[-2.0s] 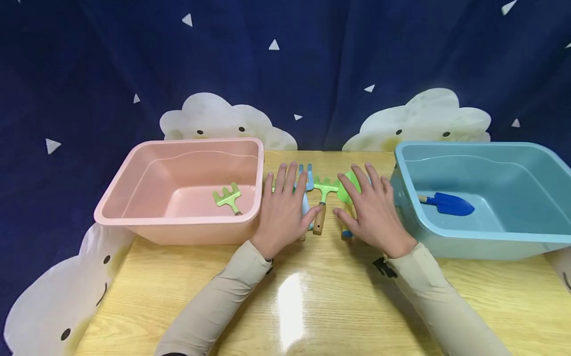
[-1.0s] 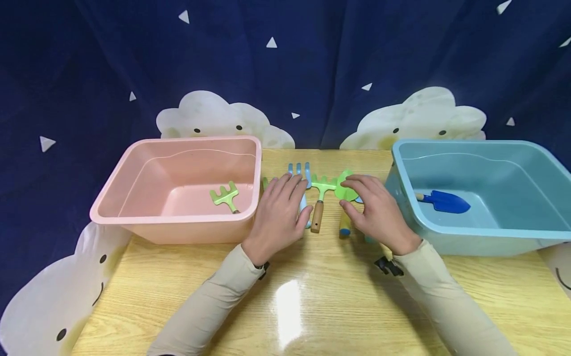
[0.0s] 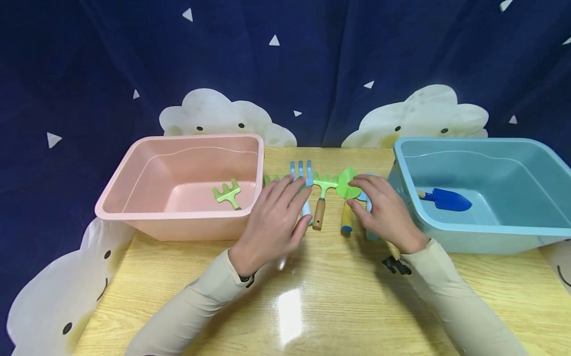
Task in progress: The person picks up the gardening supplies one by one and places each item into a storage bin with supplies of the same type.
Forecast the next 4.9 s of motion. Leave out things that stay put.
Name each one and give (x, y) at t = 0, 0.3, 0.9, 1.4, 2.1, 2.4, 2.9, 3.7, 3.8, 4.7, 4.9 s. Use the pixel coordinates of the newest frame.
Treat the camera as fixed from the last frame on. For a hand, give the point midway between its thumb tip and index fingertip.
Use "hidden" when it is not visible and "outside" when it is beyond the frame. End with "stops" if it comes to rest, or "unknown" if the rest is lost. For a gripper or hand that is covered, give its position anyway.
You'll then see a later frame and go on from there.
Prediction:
left hand: (311, 200) (303, 201) (279, 202) (234, 205) (195, 213) stops
right hand: (351, 194) (352, 193) (341, 195) (329, 198) (306, 203) (292, 210) (291, 211) (293, 207) (293, 207) (296, 213) (295, 211)

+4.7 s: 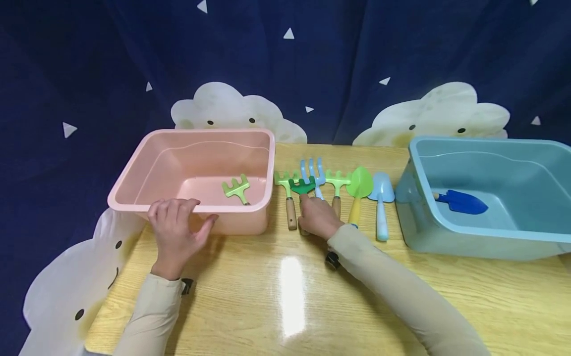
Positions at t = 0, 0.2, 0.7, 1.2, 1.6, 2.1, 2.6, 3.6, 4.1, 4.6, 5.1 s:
dark green hand rake with pale wooden handle: (303, 196) (303, 196) (303, 196) (304, 198) (304, 199) (305, 200) (304, 200) (321, 198) (319, 195) (319, 193) (312, 185)
right hand: (305, 211) (304, 209) (304, 206) (305, 206) (304, 204) (307, 206) (306, 208) (326, 208) (328, 207) (329, 204) (323, 198)

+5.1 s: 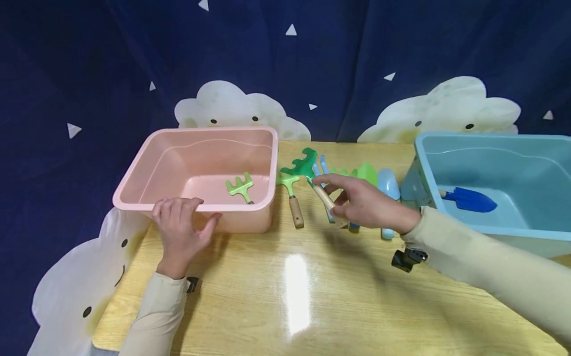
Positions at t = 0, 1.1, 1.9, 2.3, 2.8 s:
dark green hand rake with pale wooden handle: (314, 184) (283, 137) (219, 138) (212, 144) (219, 144)
right hand: (326, 196) (299, 152) (241, 149) (232, 152) (235, 152)

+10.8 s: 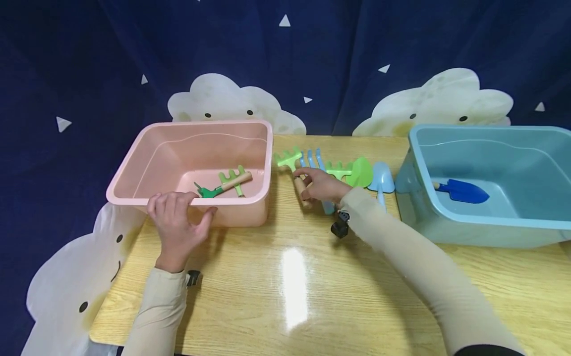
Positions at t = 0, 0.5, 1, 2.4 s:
light green hand rake with brown wooden handle: (297, 176) (302, 159) (309, 145) (274, 119)
right hand: (300, 186) (308, 172) (315, 161) (287, 137)

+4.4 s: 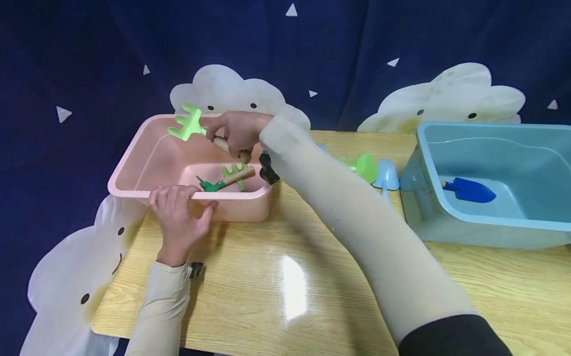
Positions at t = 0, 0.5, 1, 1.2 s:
light green hand rake with brown wooden handle: (209, 134) (213, 139) (222, 178) (222, 178)
right hand: (226, 149) (230, 153) (228, 146) (235, 133)

